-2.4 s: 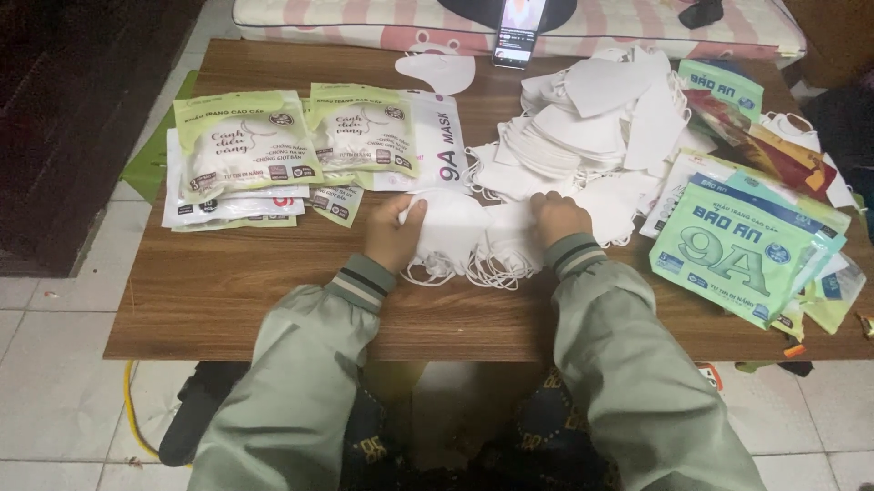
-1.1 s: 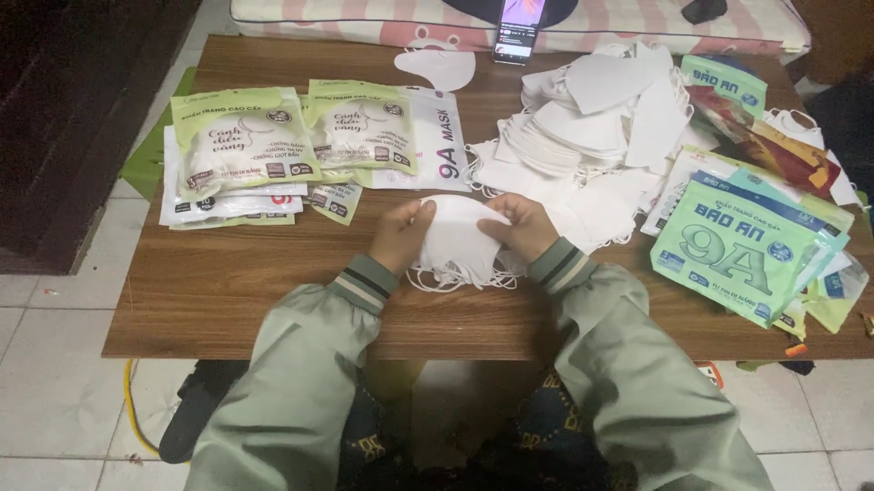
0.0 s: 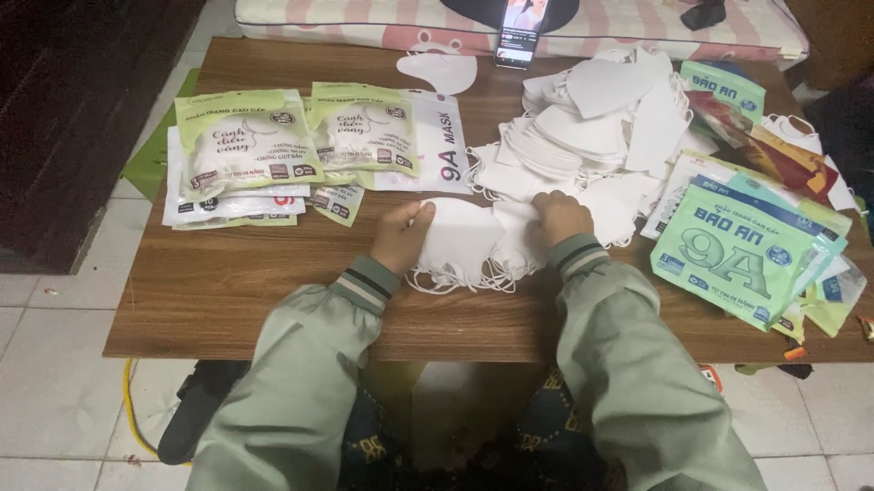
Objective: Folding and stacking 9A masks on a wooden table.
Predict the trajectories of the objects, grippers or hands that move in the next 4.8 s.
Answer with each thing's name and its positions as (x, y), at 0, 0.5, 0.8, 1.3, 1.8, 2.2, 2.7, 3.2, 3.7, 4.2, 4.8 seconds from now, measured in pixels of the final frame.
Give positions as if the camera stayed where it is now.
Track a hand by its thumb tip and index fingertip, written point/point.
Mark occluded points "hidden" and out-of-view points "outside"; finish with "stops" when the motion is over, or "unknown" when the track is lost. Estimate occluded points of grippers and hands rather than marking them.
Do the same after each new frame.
white folded face mask: (516, 229) (522, 223) (521, 209) (487, 243) (468, 252) hidden hidden hidden hidden hidden hidden
white folded face mask: hidden hidden hidden hidden hidden (519, 232) (526, 206) (498, 231) (471, 247) hidden hidden
left hand: (429, 204)/(435, 207) (426, 207)/(432, 209) (425, 204)/(429, 208) (430, 207)/(434, 213) (450, 220)/(454, 222) (444, 223)/(449, 226) (445, 209)/(437, 211) (424, 200)/(431, 204) (436, 201)/(447, 209) (453, 214)/(447, 188) (446, 220)/(457, 210)
right hand: (539, 219)/(535, 203) (541, 208)/(531, 202) (549, 185)/(548, 180) (503, 210)/(499, 205) (487, 217)/(487, 215) (536, 233)/(539, 202) (546, 189)/(551, 181) (507, 206)/(507, 199) (479, 225)/(482, 220) (465, 243)/(477, 214) (511, 230)/(514, 208)

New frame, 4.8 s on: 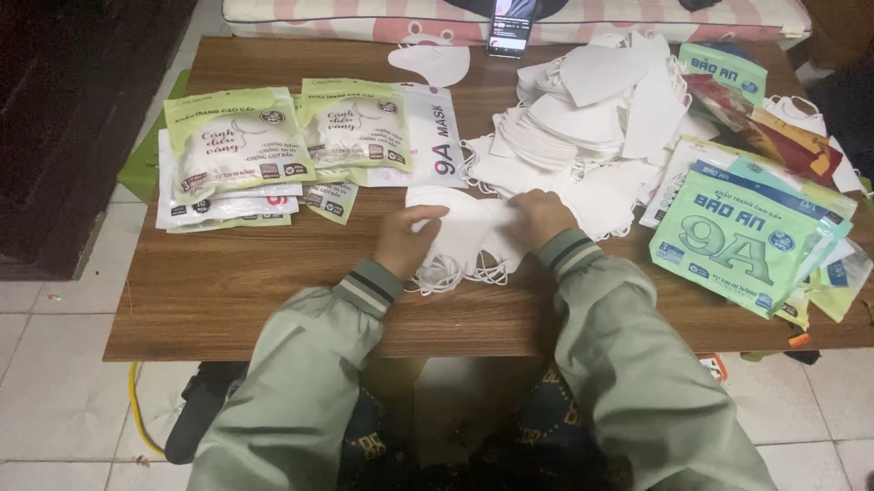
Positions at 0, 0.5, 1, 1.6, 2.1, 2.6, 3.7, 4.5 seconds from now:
stack of white folded masks: (448, 233) (445, 232) (443, 230) (432, 226) (445, 232) stops
white folded face mask: (503, 230) (502, 237) (511, 210) (486, 212) (458, 232) hidden hidden hidden
white folded face mask: hidden hidden hidden hidden (503, 248) (498, 242) (500, 245) (504, 217)
left hand: (438, 218)/(449, 207) (432, 217)/(445, 206) (426, 216)/(437, 204) (439, 198)/(437, 202) (434, 210)/(438, 212) stops
right hand: (506, 225)/(508, 203) (522, 224)/(517, 213) (536, 192)/(538, 186) (506, 190)/(510, 180) (500, 212)/(502, 203) (505, 241)/(509, 216) (501, 249)/(509, 222) (518, 221)/(520, 208)

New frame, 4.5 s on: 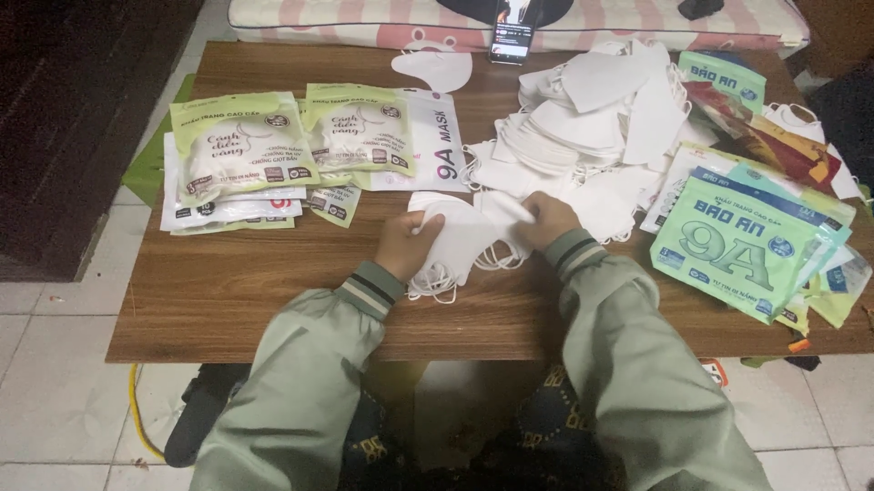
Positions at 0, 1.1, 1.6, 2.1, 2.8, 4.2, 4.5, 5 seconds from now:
stack of white folded masks: (451, 237) (449, 235) (437, 234) (453, 240) (461, 230) (462, 232) (438, 208) (429, 201)
white folded face mask: (507, 221) (513, 195) (487, 210) (473, 216) (467, 224) hidden hidden hidden
left hand: (438, 216)/(442, 221) (432, 216)/(433, 220) (429, 205)/(437, 212) (428, 204)/(443, 212) (424, 190)/(448, 209) (438, 212)/(442, 222) (424, 200)/(424, 203) (402, 189)/(408, 192)
right hand: (520, 225)/(522, 212) (537, 181)/(532, 171) (511, 190)/(511, 181) (503, 195)/(498, 187) (496, 200)/(492, 197) (490, 203)/(484, 199) (488, 201)/(492, 195) (437, 261)/(450, 223)

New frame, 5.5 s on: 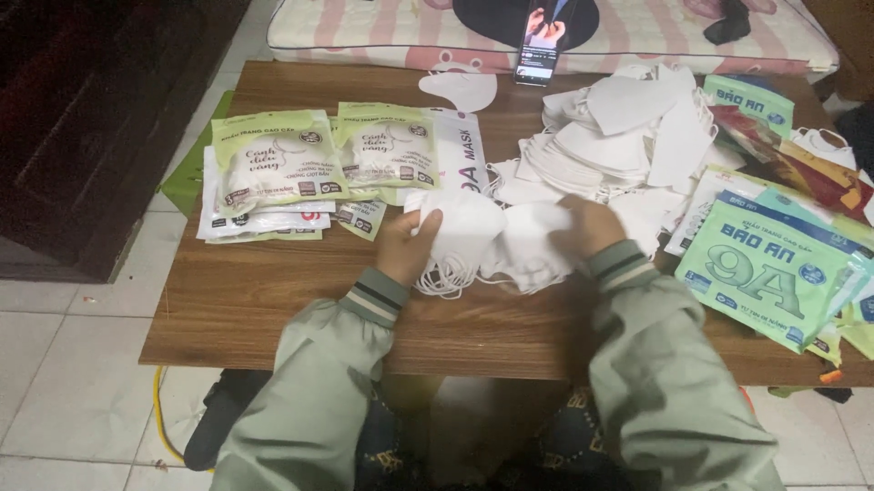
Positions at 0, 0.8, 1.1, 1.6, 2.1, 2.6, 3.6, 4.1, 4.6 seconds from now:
stack of white folded masks: (457, 232) (478, 250) (471, 254) (487, 251) stops
white folded face mask: (534, 233) (564, 203) (518, 232) (492, 246) hidden hidden hidden hidden hidden
white folded face mask: hidden hidden hidden hidden (559, 227) (558, 228) (502, 246) (492, 248) hidden
left hand: (439, 212)/(442, 215) (469, 235)/(463, 236) (470, 233)/(467, 237) (460, 225)/(462, 235) (472, 231)/(469, 234) (475, 235)/(471, 237) (458, 222)/(462, 226) (470, 231)/(467, 223) (472, 244)/(483, 228)
right hand: (556, 235)/(561, 207) (595, 191)/(600, 185) (544, 212)/(543, 202) (512, 232)/(512, 228) (560, 228)/(583, 196) (563, 235)/(587, 204) (518, 223)/(519, 218) (493, 239)/(515, 199) (499, 234)/(500, 223)

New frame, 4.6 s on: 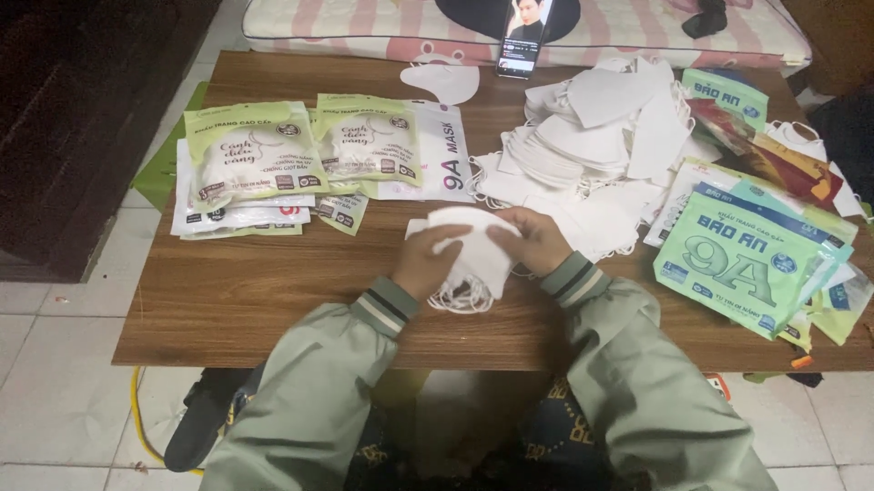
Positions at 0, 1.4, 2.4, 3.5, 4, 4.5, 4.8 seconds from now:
stack of white folded masks: (470, 251) (461, 256) (449, 242) (441, 230) (430, 215) (430, 214) (440, 224)
white folded face mask: hidden hidden (511, 228) (454, 233) hidden hidden hidden
white folded face mask: hidden hidden hidden hidden hidden (485, 245) (513, 225)
left hand: (456, 242)/(468, 225) (470, 233)/(459, 228) (433, 226)/(439, 228) (425, 217)/(432, 219) (409, 201)/(414, 199) (412, 203)/(417, 204) (423, 207)/(430, 208)
right hand: (483, 231)/(485, 220) (479, 235)/(477, 229) (530, 224)/(527, 215) (476, 231)/(479, 216) (452, 260)/(463, 226) (494, 237)/(492, 209) (547, 221)/(546, 200)

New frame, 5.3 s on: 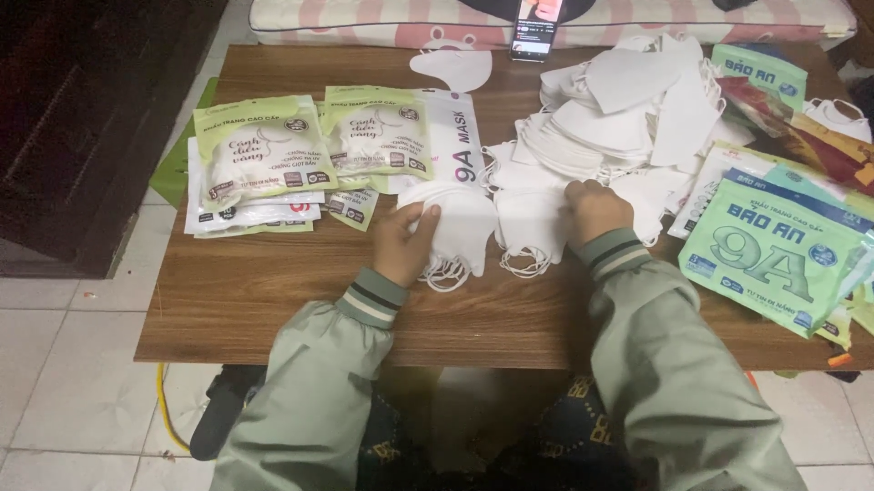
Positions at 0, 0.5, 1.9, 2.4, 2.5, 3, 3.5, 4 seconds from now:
white folded face mask: (531, 221) (524, 231) (522, 235) (522, 233) (523, 233) (523, 193) (524, 182) (483, 234)
left hand: (431, 211)/(437, 211) (433, 210)/(439, 211) (435, 213)/(440, 213) (432, 212)/(441, 213) (434, 212)/(442, 214) (431, 207)/(438, 209) (415, 200)/(421, 203) (433, 208)/(438, 215)
right hand: (573, 209)/(571, 201) (562, 220)/(559, 208) (555, 226)/(553, 217) (556, 226)/(553, 221) (557, 222)/(554, 220) (563, 177)/(561, 171) (553, 176)/(549, 171) (512, 211)/(506, 205)

